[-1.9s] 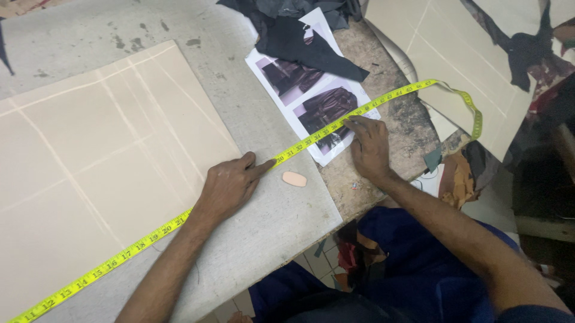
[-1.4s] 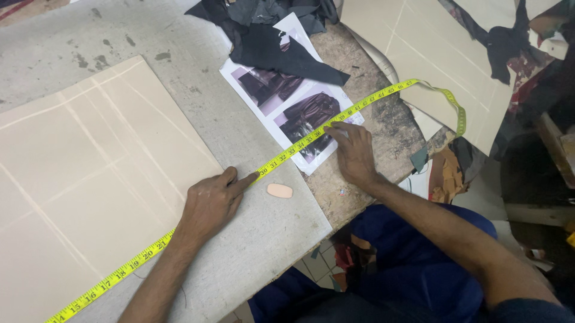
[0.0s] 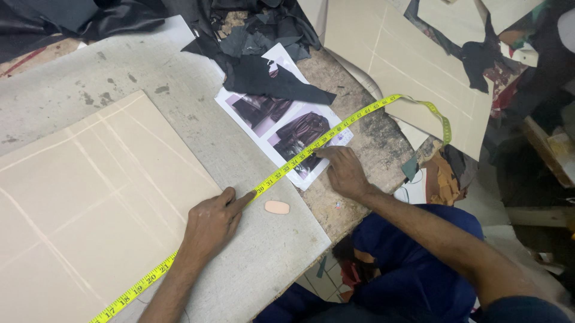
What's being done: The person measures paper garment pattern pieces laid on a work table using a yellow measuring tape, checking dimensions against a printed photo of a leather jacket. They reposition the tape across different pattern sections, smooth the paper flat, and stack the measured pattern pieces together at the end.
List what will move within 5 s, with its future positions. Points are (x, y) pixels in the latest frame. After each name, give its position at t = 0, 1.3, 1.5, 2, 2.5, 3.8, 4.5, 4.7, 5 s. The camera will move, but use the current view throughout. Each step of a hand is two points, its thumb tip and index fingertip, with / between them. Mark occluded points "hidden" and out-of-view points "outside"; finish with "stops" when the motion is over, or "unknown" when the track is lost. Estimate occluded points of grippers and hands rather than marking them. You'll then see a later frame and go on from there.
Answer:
yellow measuring tape: (287, 168) (287, 167) (284, 169) (273, 178) stops
left hand: (238, 212)/(251, 192) (240, 209)/(252, 191) (240, 209)/(253, 191) (231, 202)/(228, 166) stops

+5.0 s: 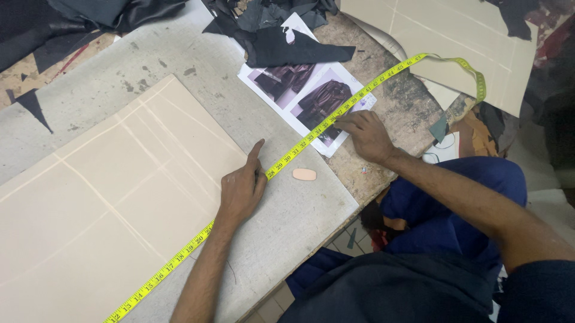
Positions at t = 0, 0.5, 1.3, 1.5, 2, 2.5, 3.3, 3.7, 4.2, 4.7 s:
yellow measuring tape: (299, 148) (301, 146) (273, 162) (264, 167) (274, 156) (304, 101) (365, 68) (372, 78) (374, 75) (373, 72)
left hand: (262, 175)/(259, 141) (262, 173)/(260, 141) (228, 211)/(213, 196) (201, 244)/(184, 235) (211, 228)/(194, 222) (235, 195)/(228, 198) (251, 168)/(247, 169) (242, 180)/(237, 174) (253, 176)/(237, 172) (249, 175)/(235, 170)
right hand: (351, 130)/(337, 124) (350, 130)/(337, 124) (346, 128)/(331, 120) (345, 125)/(330, 116) (253, 205)/(232, 194) (306, 103)/(302, 100) (271, 156)/(273, 157) (264, 166)/(269, 166) (263, 168)/(270, 165) (310, 121)/(313, 117)

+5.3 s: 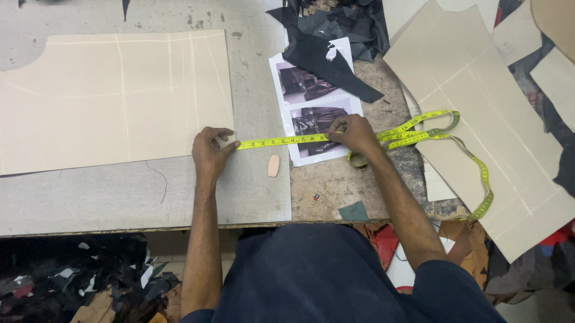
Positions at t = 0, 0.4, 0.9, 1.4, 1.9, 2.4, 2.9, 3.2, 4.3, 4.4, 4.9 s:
left hand: (239, 146)/(231, 134) (238, 146)/(230, 134) (239, 146)/(230, 134) (239, 146)/(228, 129) (239, 142)/(224, 120) (241, 141)/(225, 120) (240, 140)/(225, 119) (241, 140)/(226, 118) (240, 138)/(225, 117) (240, 137)/(225, 118) (238, 146)/(229, 125)
right hand: (329, 138)/(332, 135) (330, 137)/(333, 134) (332, 136)/(335, 133) (331, 136)/(337, 126) (332, 131)/(338, 123) (330, 129)/(337, 122) (332, 129)/(337, 123) (332, 129)/(337, 123) (330, 127)/(336, 122) (330, 127)/(337, 122) (341, 101)/(334, 88)

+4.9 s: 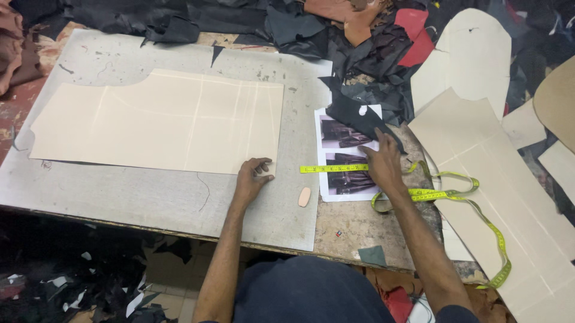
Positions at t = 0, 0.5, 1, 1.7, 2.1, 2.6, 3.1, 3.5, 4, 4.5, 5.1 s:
beige pattern piece with curved chalk line: (164, 126) (164, 126) (163, 124) (177, 90) (190, 51) (270, 43) (283, 47) stops
left hand: (273, 179)/(270, 161) (207, 180)/(190, 172) (164, 171)/(173, 171) (165, 130)/(175, 135) (183, 95)/(178, 86) (286, 95)/(279, 91) (316, 92)/(316, 92) (311, 98)/(318, 103) (313, 88)/(317, 92) (309, 88)/(313, 89) (304, 89)/(303, 89)
right hand: (368, 157)/(363, 145) (331, 133)/(334, 115) (270, 164)/(291, 155) (259, 152)/(276, 142) (265, 189)/(269, 177) (259, 208)/(260, 200) (260, 208)/(260, 201) (260, 205)/(260, 198) (262, 202)/(261, 195) (269, 227)/(267, 217) (441, 207)/(443, 196)

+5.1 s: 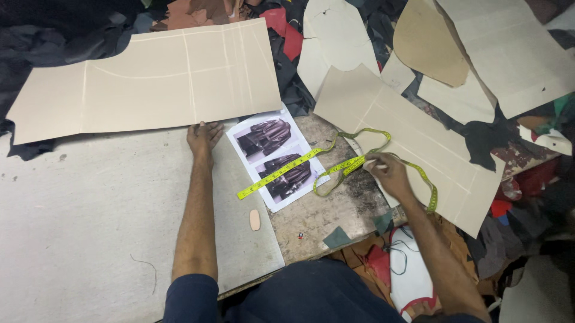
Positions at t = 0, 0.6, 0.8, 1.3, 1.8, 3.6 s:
beige pattern piece with curved chalk line: (157, 85) (157, 85) (157, 85) (157, 85) (155, 92) (156, 108)
beige pattern piece with straight chalk lines: (409, 144) (409, 144) (397, 134) (402, 69) (318, 27) hidden
left hand: (202, 116)/(202, 115) (198, 118)/(196, 118) (199, 120)/(196, 120) (217, 119)/(207, 120) (227, 105)/(238, 107) unknown
right hand: (368, 166)/(365, 156) (384, 133)/(403, 90) (392, 127)/(410, 91) (461, 33)/(462, 23) outside (218, 253)/(213, 246)

